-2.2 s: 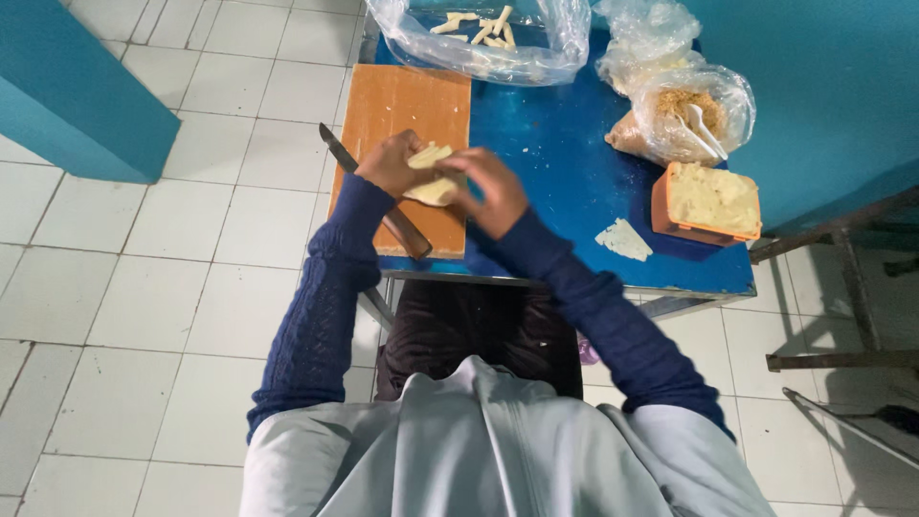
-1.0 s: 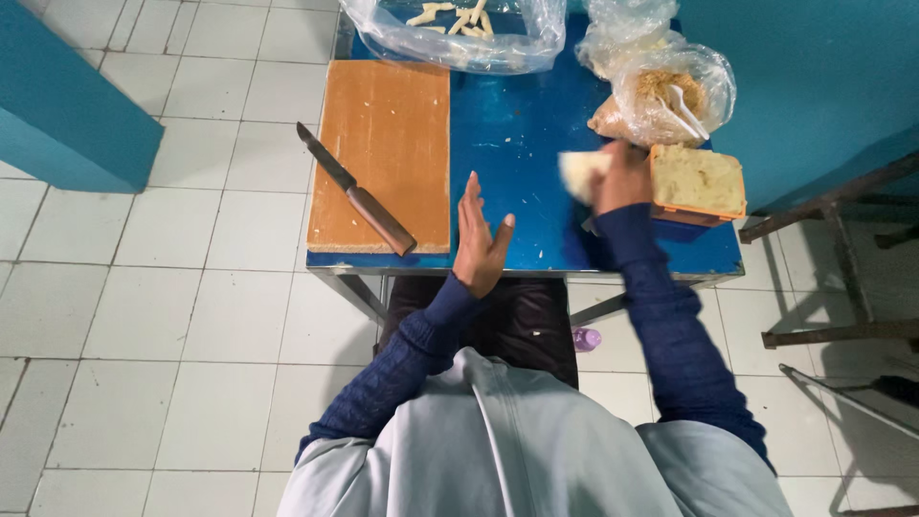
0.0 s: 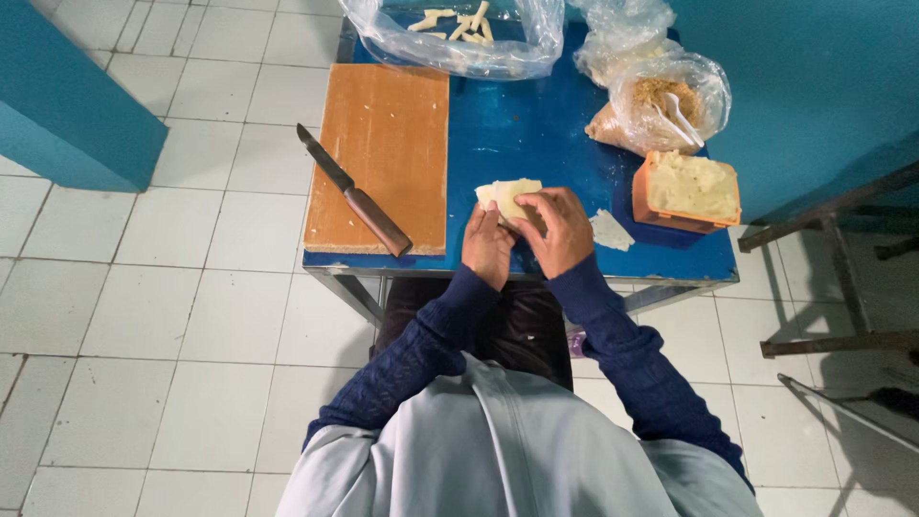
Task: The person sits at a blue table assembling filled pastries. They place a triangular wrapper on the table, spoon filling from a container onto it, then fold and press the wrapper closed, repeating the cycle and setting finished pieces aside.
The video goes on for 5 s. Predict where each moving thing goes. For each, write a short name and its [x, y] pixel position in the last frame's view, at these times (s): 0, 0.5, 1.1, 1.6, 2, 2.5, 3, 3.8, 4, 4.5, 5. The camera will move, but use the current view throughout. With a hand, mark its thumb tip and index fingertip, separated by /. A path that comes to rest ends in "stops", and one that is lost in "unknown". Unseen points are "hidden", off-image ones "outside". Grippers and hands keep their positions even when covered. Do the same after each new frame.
stack of pale yellow pastry wrappers: [510, 200] [503, 210] [501, 225] [495, 216] [497, 227] [498, 239] [498, 229] [503, 233] [503, 236] [501, 231] [510, 232]
thin translucent pastry wrapper: hidden hidden hidden hidden [520, 215] [527, 188] [530, 192] stops
left hand: [491, 204]/[503, 191] [498, 205]/[495, 197] [485, 219]/[488, 206] [473, 217]/[486, 206] [511, 221]/[495, 205] [489, 235]/[485, 221] [472, 234]/[480, 215] [510, 229]/[494, 219] [508, 231]/[495, 222] [510, 238]/[491, 217] [510, 235]/[503, 225]
right hand: [518, 216]/[527, 201] [525, 210]/[524, 205] [542, 188]/[538, 183] [510, 231]/[517, 219] [541, 218]/[535, 219] [543, 198]/[536, 192] [539, 204]/[532, 190] [528, 228]/[524, 230] [533, 229]/[527, 232] [523, 233]/[525, 231] [523, 239]/[524, 238]

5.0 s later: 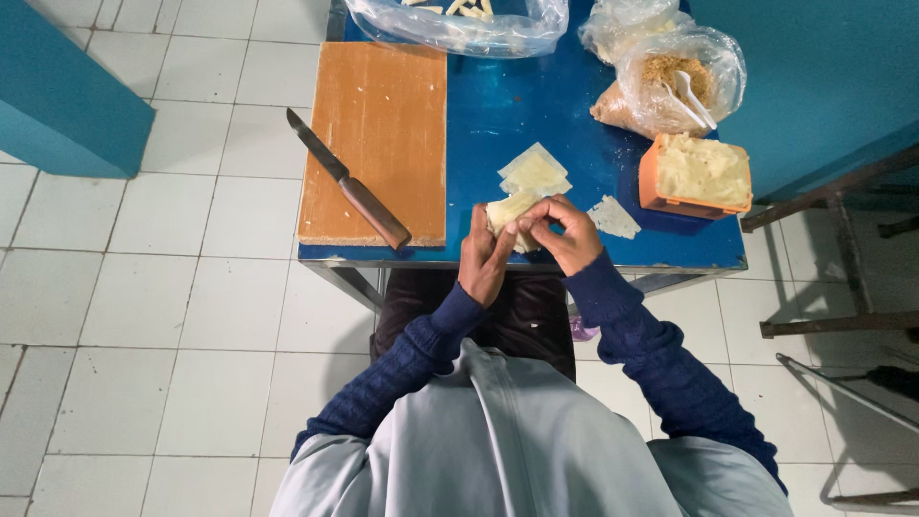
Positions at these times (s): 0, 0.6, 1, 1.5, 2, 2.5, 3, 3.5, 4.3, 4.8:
stack of pale yellow pastry wrappers: [511, 218] [507, 218] [511, 222] [503, 222] [497, 231] [486, 232] [497, 232] [500, 228] [493, 234] [498, 227]
thin translucent pastry wrapper: hidden hidden [527, 225] [543, 222] [580, 157] [531, 181] [538, 184] [538, 184] hidden hidden
thin translucent pastry wrapper: hidden hidden hidden hidden hidden hidden hidden [515, 233] [539, 190] [539, 186]
left hand: [511, 222]/[504, 211] [514, 220]/[496, 215] [501, 213]/[496, 206] [500, 212]/[489, 210] [485, 224]/[478, 220] [473, 227]/[468, 221] [470, 225]/[478, 218] [508, 228]/[492, 217] [488, 236]/[477, 218] [492, 228]/[483, 210]
right hand: [525, 225]/[525, 224] [518, 221]/[524, 221] [535, 218]/[535, 220] [576, 214]/[556, 209] [575, 174]/[596, 146] [541, 198]/[546, 159] [546, 215]/[555, 181] [523, 236]/[526, 233] [542, 213]/[542, 210] [531, 225]/[531, 213]

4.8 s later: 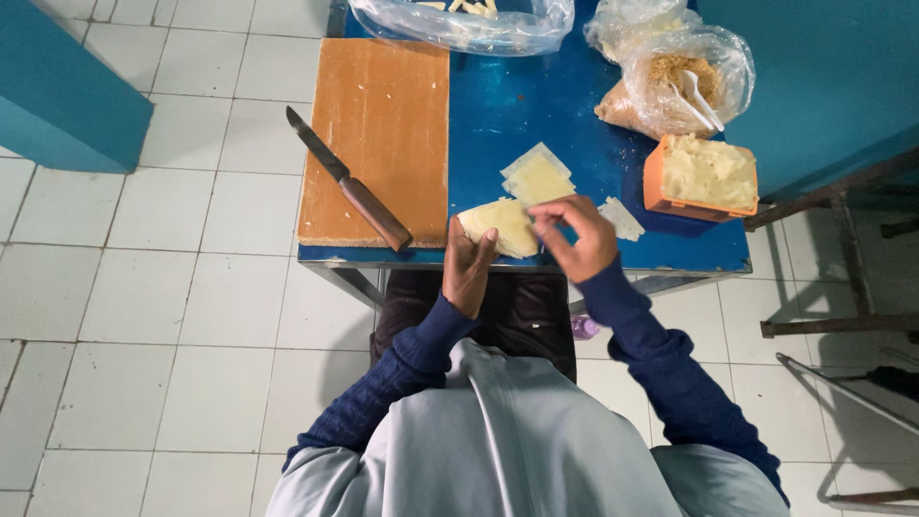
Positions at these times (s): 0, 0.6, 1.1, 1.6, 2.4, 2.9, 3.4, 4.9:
stack of pale yellow pastry wrappers: [500, 227] [502, 234] [490, 235] [496, 225] [490, 220] [426, 160] [421, 163] [402, 168]
thin translucent pastry wrapper: hidden [536, 221] [542, 199] [546, 196] hidden hidden hidden hidden
thin translucent pastry wrapper: hidden hidden hidden hidden [554, 205] [541, 212] [538, 222] [543, 222]
left hand: [494, 228]/[485, 209] [507, 238]/[493, 215] [480, 241]/[474, 217] [486, 239]/[481, 208] [495, 216]/[476, 195] [417, 173]/[392, 113] [399, 183]/[396, 129] [510, 248]/[513, 216]
right hand: [533, 226]/[533, 214] [553, 215]/[549, 213] [546, 214]/[546, 211] [533, 230]/[533, 218] [582, 199]/[575, 198] [545, 234]/[539, 223] [552, 238]/[551, 219] [661, 209]/[676, 199]

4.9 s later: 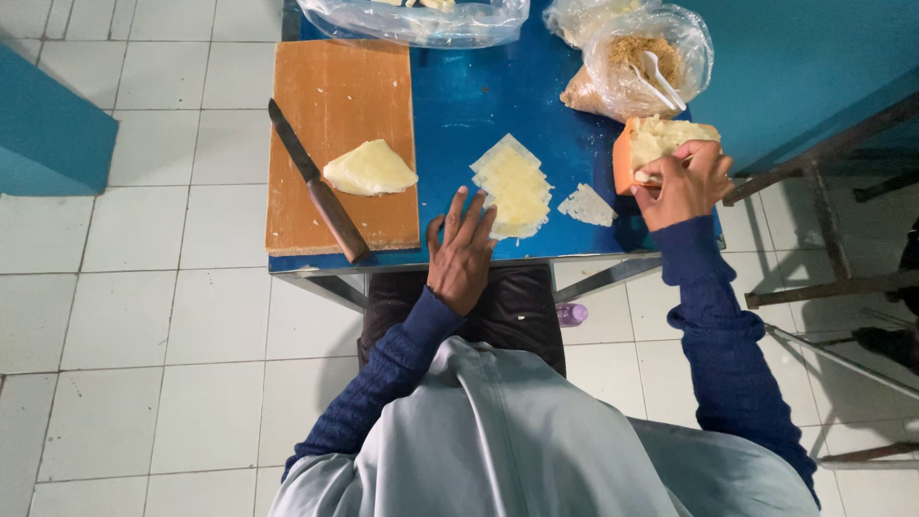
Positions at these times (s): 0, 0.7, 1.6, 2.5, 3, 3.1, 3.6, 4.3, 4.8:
white plastic spoon: [662, 79] [662, 79] [662, 79] [662, 79] [662, 79] [662, 79] [662, 79] [672, 48] [672, 60]
left hand: [489, 241]/[490, 209] [518, 247]/[501, 197] [518, 238]/[502, 208] [520, 240]/[503, 207] [508, 242]/[503, 201] [509, 246]/[506, 206] [504, 230]/[504, 202] [498, 221]/[491, 213] [494, 220]/[494, 208]
right hand: [637, 192]/[650, 181] [560, 203]/[520, 188] [567, 171]/[526, 150] [558, 151]/[509, 137] [566, 216]/[518, 191] [563, 214]/[514, 194] [665, 127]/[657, 107] [687, 44]/[682, 36] [695, 34]/outside

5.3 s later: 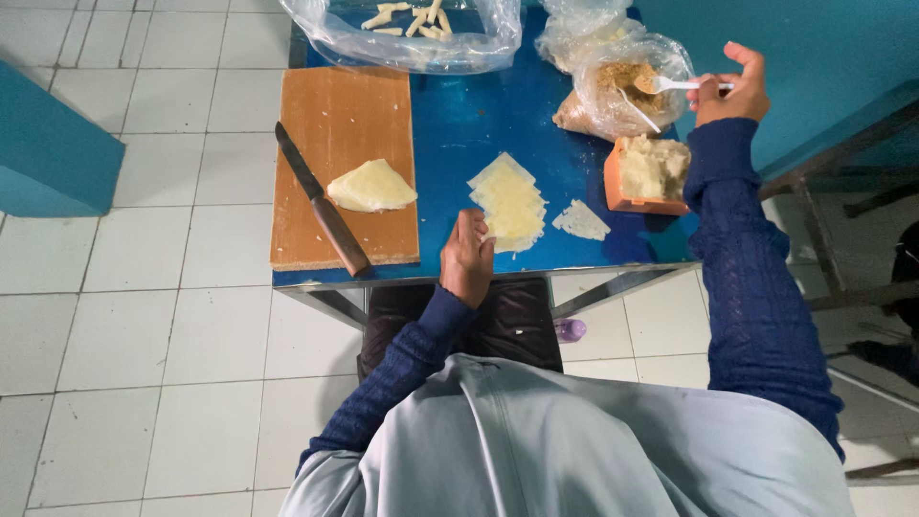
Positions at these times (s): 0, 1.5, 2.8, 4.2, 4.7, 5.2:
white plastic spoon: [678, 85] [540, 228] [651, 105] stops
left hand: [489, 239]/[481, 216] [496, 235]/[487, 199] [503, 241]/[498, 228] [501, 221]/[503, 219] [508, 235]/[503, 228] [506, 233]/[505, 224]
right hand: [711, 69]/[732, 38] [562, 225]/[567, 197] [542, 235]/[549, 230] [519, 222]/[529, 220] [515, 236]/[517, 227] [515, 227]/[519, 220]

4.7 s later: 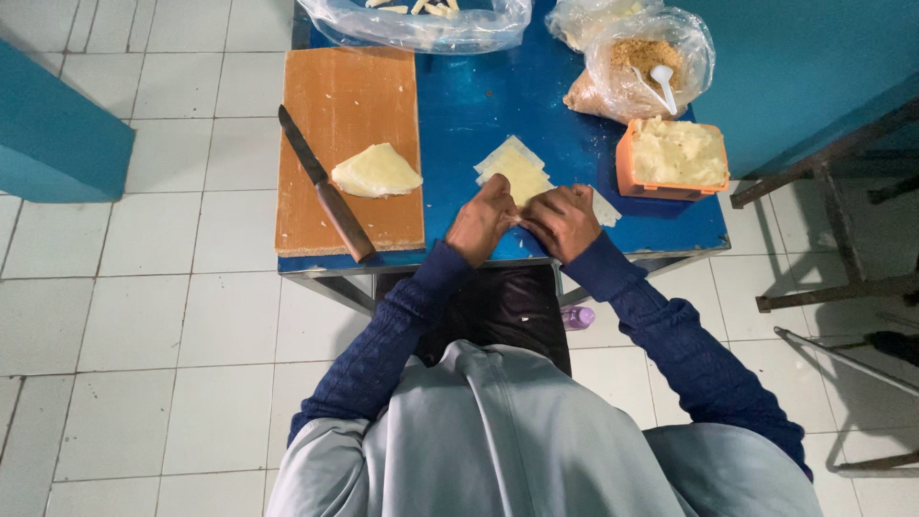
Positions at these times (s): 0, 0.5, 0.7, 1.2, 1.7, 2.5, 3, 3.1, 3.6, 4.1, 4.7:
white plastic spoon: [665, 85] [665, 85] [665, 85] [665, 85] [665, 85] [665, 85] [669, 85] [670, 85] [673, 85] [691, 58] [701, 68]
thin translucent pastry wrapper: [518, 217] [519, 212] [520, 209] [519, 206] [519, 197] [518, 181] hidden hidden hidden hidden hidden
left hand: [515, 221]/[511, 214] [513, 219]/[512, 210] [513, 215]/[510, 206] [511, 214]/[513, 201] [515, 203]/[513, 192] [499, 235]/[510, 210] [506, 224]/[499, 205] [510, 224]/[495, 207] [505, 214]/[496, 205] [500, 217]/[500, 203] [501, 214]/[500, 194]
right hand: [523, 222]/[525, 213] [523, 213]/[527, 206] [523, 214]/[521, 203] [522, 210]/[525, 198] [535, 208]/[522, 189] [519, 187]/[514, 138] outside [658, 34]/[653, 22] [676, 106]/[678, 82] [723, 48]/[712, 49] [736, 57]/[726, 54]

